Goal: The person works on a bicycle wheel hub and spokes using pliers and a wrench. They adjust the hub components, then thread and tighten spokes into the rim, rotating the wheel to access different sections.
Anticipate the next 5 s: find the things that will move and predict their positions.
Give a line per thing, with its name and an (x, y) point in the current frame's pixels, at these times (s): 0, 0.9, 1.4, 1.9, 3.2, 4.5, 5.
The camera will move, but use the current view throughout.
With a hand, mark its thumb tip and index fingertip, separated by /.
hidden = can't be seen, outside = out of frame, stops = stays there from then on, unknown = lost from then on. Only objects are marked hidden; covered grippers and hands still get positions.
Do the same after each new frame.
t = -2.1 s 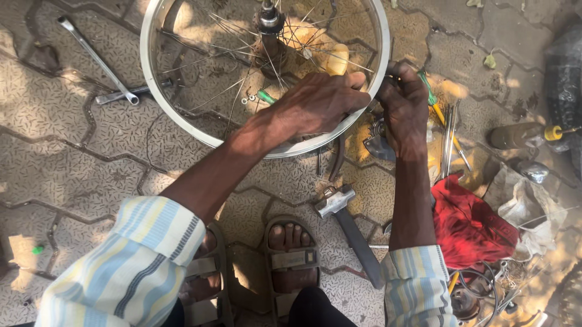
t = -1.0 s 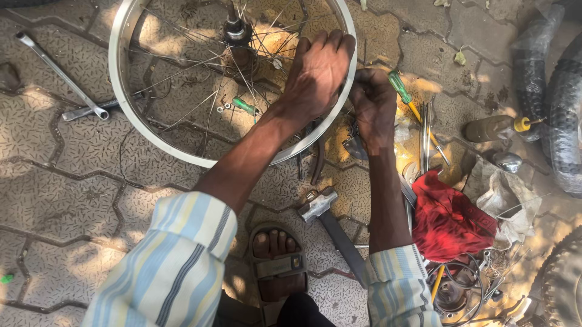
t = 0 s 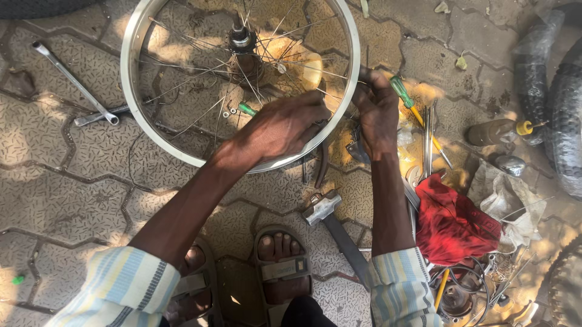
left hand: (316, 127)/(329, 120) (322, 101)/(329, 101) (326, 104)/(332, 100) (328, 106)/(333, 101) (329, 108)/(330, 94) unknown
right hand: (350, 93)/(354, 78) (352, 86)/(353, 78) (361, 75)/(360, 71) (353, 82)/(353, 76) (354, 87)/(355, 81) stops

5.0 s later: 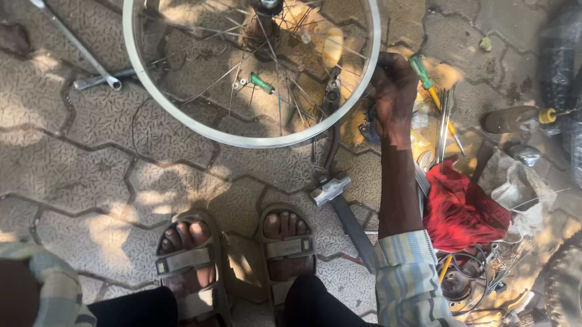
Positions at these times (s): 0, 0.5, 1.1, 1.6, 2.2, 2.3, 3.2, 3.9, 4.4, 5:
silver spoked bicycle wheel: (255, 22) (254, 21) (252, 21) (250, 10) (252, 10) (252, 11) (252, 11) (254, 12) (249, 10) (248, 10)

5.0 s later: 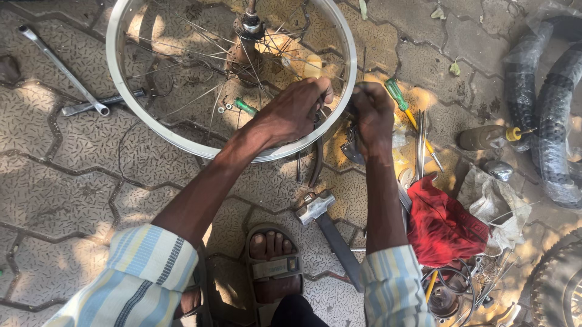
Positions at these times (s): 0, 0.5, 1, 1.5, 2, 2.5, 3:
left hand: (311, 106)/(322, 102) (309, 88)/(315, 88) (317, 117)/(333, 109) (319, 97)/(312, 118) (314, 110)/(326, 97) (321, 110)/(326, 90) (317, 111)/(327, 90)
right hand: (356, 92)/(357, 89) (341, 103)/(343, 101) (347, 97)/(350, 89) (345, 95)/(346, 87) (347, 91)/(350, 87) (349, 97)/(354, 81) (357, 105)/(357, 102)

